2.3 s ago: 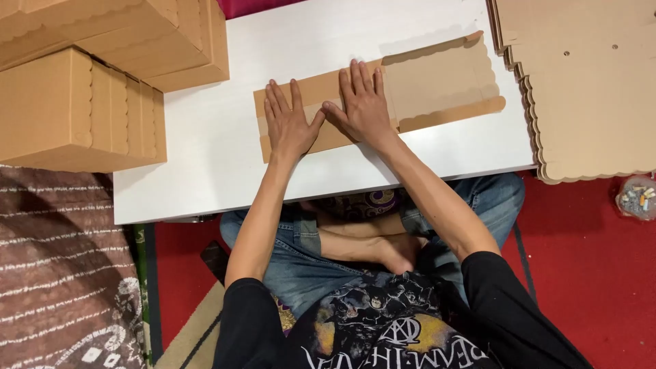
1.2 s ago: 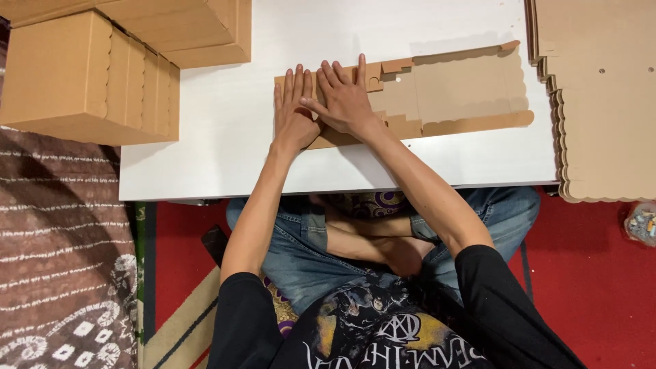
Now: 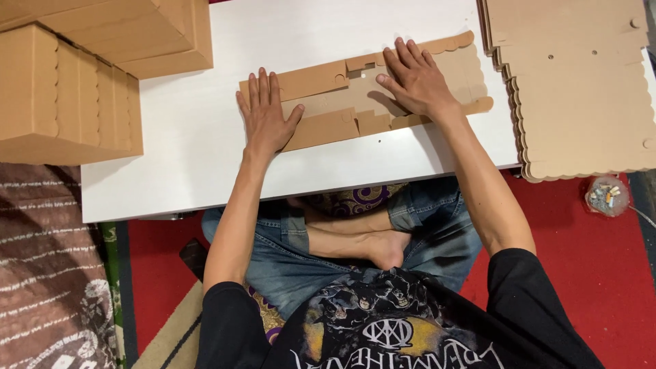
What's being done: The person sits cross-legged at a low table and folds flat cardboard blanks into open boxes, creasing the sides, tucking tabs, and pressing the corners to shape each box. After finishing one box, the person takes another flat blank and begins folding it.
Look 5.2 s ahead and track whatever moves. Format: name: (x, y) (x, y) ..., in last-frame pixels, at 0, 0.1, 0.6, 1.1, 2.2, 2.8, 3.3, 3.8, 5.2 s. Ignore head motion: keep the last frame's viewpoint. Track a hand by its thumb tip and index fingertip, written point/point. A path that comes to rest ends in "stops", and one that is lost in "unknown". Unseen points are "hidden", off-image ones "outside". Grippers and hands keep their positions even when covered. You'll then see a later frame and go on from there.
left hand: (301, 106)/(271, 75) (304, 104)/(277, 72) (373, 96)/(359, 59) (367, 101)/(358, 59) (296, 97)/(277, 76) (302, 104)/(280, 74) (290, 106)/(265, 78) (268, 105)/(242, 78) (291, 98)/(289, 64)
right hand: (379, 79)/(388, 49) (379, 77)/(387, 48) (391, 69)/(405, 39) (356, 75)/(367, 50) (345, 82)/(359, 52) (309, 98)/(326, 60) (291, 102)/(312, 63) (270, 105)/(287, 66) (286, 95)/(295, 61)

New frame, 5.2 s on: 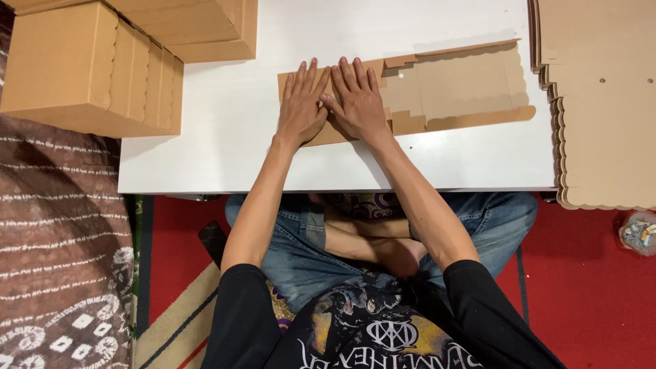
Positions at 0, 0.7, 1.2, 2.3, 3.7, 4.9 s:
brown cardboard box blank with scalloped lid: (405, 94) (403, 92) (404, 91) (406, 90) (415, 71) (411, 62)
left hand: (325, 100)/(328, 67) (329, 98)/(307, 66) (317, 94)/(300, 65) (281, 95)/(283, 90) (308, 49)/(308, 37) (323, 98)/(323, 102)
right hand: (322, 97)/(335, 65) (334, 86)/(362, 57) (330, 89)/(356, 54) (357, 72)/(355, 67) (349, 130)/(344, 107) (334, 109)/(331, 102)

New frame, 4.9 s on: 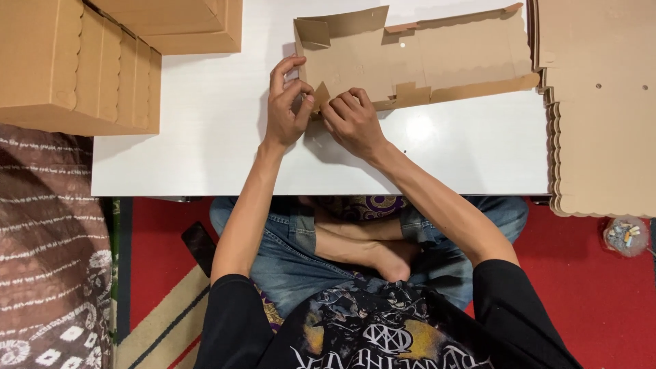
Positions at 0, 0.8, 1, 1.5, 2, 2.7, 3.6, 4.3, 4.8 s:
left hand: (315, 98)/(315, 102) (318, 93)/(319, 94) (310, 103)/(321, 96) (311, 97)/(318, 84) (316, 98)/(320, 89) (320, 99)/(323, 93) (328, 112)/(319, 105) (326, 109)/(320, 110) (328, 105)/(331, 108)
right hand: (326, 110)/(323, 103) (326, 109)/(325, 104) (326, 107)/(326, 106) (327, 108)/(326, 105) (327, 109)/(326, 107) (325, 107)/(323, 103) (333, 106)/(333, 98) (330, 104)/(336, 105) (330, 101)/(330, 100)

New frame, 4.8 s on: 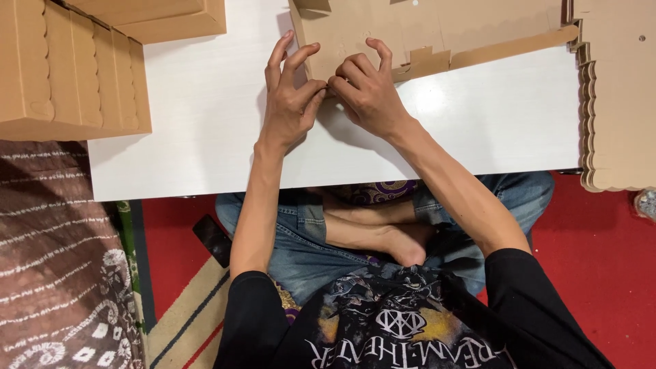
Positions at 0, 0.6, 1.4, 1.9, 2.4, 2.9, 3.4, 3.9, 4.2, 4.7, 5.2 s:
brown cardboard box blank with scalloped lid: (422, 25) (420, 25) (423, 25) (424, 35) (417, 32) (403, 26) (382, 18) (380, 16) (377, 12) (375, 17) (381, 23)
left hand: (329, 89)/(332, 93) (328, 84)/(322, 92) (335, 87)/(326, 94) (322, 90)/(321, 95) (380, 77)/(376, 73) (372, 73)/(372, 71) (363, 75)/(368, 70) (363, 73)/(364, 69) (369, 68)/(369, 59) (371, 65)/(376, 63) (368, 63)/(374, 57)
right hand: (330, 84)/(331, 84) (329, 78)/(336, 81) (336, 82)/(344, 80) (367, 81)/(378, 78) (429, 61)/(424, 58) (424, 70)/(408, 53) (382, 63)/(373, 52) (406, 68)/(402, 59) (391, 75)/(387, 51) (378, 73)/(381, 62) (379, 79)/(382, 77)

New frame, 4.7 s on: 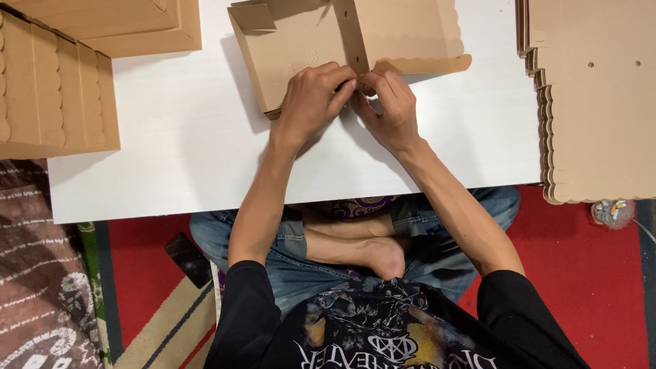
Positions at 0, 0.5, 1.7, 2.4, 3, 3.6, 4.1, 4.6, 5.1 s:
brown cardboard box blank with scalloped lid: (353, 38) (359, 45) (354, 47) (351, 46) (355, 46) (362, 49) (366, 50) (365, 50) (356, 44)
left hand: (350, 84)/(354, 82) (346, 83)/(351, 77) (348, 87)/(347, 84) (349, 102)/(350, 84) (347, 99)/(347, 85) (349, 98)/(354, 93) (353, 99)/(354, 96) (346, 101)/(352, 94) (350, 108)/(357, 97)
right hand: (356, 92)/(359, 83) (357, 98)/(360, 97) (360, 96)/(359, 98) (359, 88)/(362, 76) (354, 91)/(360, 89) (356, 89)/(357, 89) (356, 90)/(354, 92) (352, 93)/(357, 97) (365, 85)/(367, 84)

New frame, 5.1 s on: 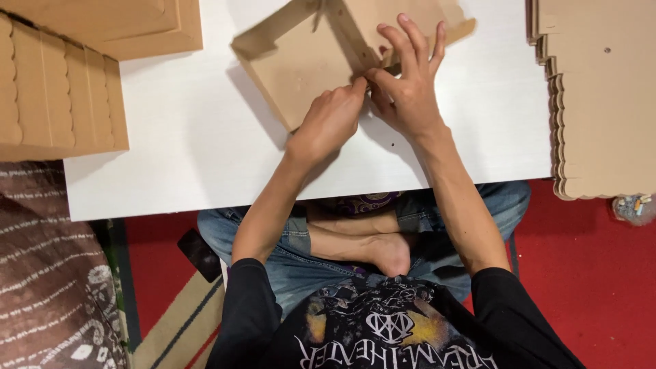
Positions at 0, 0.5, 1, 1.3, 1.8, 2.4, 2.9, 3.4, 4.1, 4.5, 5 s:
brown cardboard box blank with scalloped lid: (351, 39) (334, 59) (332, 57) (328, 53) (318, 36) (311, 42) (309, 68) (297, 70) (310, 58) (305, 60) (288, 60)
left hand: (348, 105)/(355, 93) (337, 50)/(341, 41) (292, 33)/(283, 22) (285, 31)/(274, 28) (268, 28)/(258, 31) (269, 59)/(251, 29) (294, 110)/(285, 91) (306, 124)/(287, 100) (326, 115)/(321, 97) (390, 83)/(399, 75) (380, 53)/(385, 48)
right hand: (363, 80)/(364, 80) (375, 76)/(375, 67) (378, 81)/(372, 61) (370, 72)/(372, 43) (367, 114)/(361, 112) (403, 96)/(406, 97) (416, 56)/(402, 36) (400, 34)/outside (415, 24)/(406, 1) (419, 26)/(408, 13) (418, 21)/(413, 31)

